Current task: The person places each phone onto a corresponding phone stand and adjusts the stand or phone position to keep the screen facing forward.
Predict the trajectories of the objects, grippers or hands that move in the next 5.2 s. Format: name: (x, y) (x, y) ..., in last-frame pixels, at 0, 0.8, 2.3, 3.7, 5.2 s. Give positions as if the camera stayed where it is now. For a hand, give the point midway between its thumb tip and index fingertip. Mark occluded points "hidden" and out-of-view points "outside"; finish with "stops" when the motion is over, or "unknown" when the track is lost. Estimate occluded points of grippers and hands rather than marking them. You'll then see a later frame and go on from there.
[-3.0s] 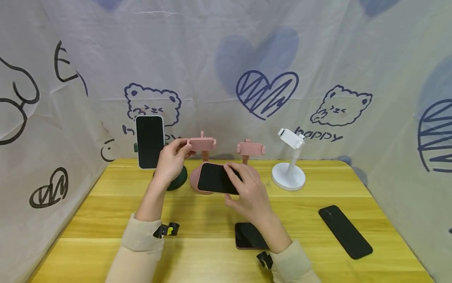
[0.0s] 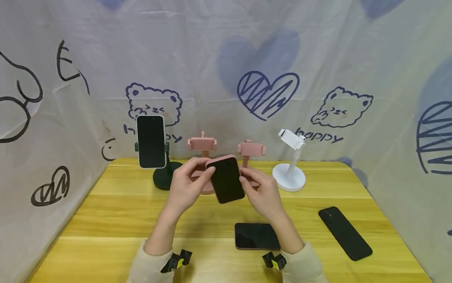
phone in pink case: (227, 179) (235, 166) (225, 122) (210, 121) (210, 121)
left hand: (213, 166) (219, 172) (190, 142) stops
right hand: (237, 173) (243, 169) (229, 127) (213, 122) (213, 125)

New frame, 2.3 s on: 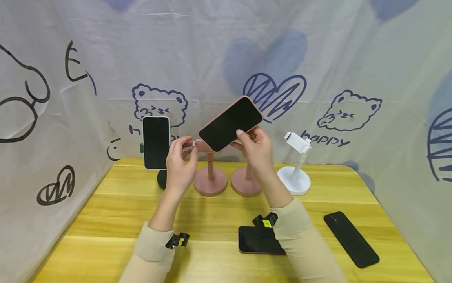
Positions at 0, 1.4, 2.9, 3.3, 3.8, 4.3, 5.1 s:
phone in pink case: (231, 124) (216, 123) (215, 122) (215, 124) (211, 124) (209, 125) (207, 125)
right hand: (235, 129) (219, 124) (218, 127) (217, 127) (215, 127) (212, 127) (216, 102)

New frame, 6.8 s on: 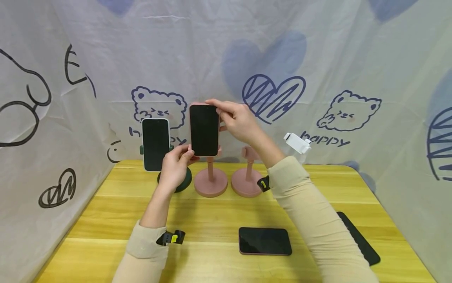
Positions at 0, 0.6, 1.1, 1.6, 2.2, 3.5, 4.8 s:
phone in pink case: (204, 130) (205, 131) (205, 135) (206, 136) (205, 139) (205, 144) (204, 145)
right hand: (211, 108) (212, 110) (212, 113) (212, 116) (213, 119) (212, 123) (266, 148)

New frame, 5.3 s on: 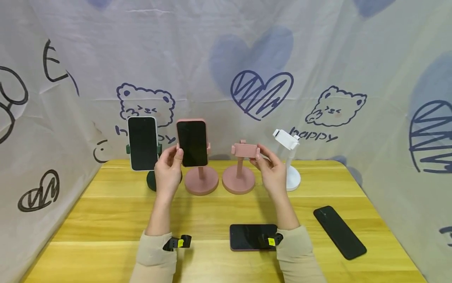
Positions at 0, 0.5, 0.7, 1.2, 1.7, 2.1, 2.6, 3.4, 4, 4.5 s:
left hand: (181, 147) (188, 144) (211, 145) (232, 147) stops
right hand: (255, 149) (254, 150) (253, 150) (254, 150) (254, 150) (254, 150) (253, 152) (254, 162) (240, 204) (247, 235)

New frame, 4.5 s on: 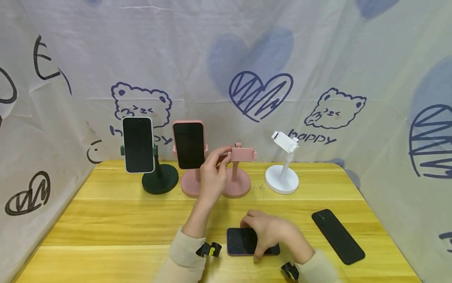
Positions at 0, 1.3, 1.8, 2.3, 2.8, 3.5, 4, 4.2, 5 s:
phone in purple case: (253, 241) (249, 224) (248, 202) (250, 186) (253, 182) (262, 177) (265, 174) (264, 173) (252, 182)
left hand: (230, 152) (230, 152) (230, 152) (229, 151) (229, 148) (244, 162) (249, 171) (248, 170) (239, 170)
right hand: (244, 239) (242, 219) (243, 198) (247, 183) (250, 179) (257, 174) (260, 172) (259, 171) (259, 175)

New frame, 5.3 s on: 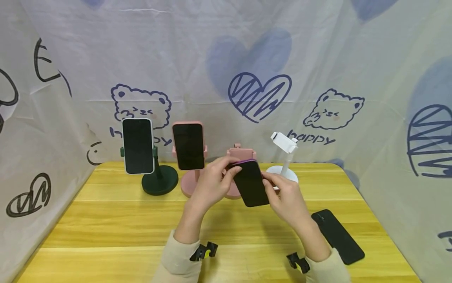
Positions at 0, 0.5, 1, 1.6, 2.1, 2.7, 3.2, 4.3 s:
phone in purple case: (251, 183) (254, 173) (263, 163) (266, 158) (270, 142) (260, 127) (253, 129) (251, 132)
left hand: (239, 165) (243, 164) (246, 167) (243, 158) (229, 151) stops
right hand: (259, 176) (263, 171) (269, 165) (267, 163) (272, 147) (264, 130) (257, 132) (252, 132)

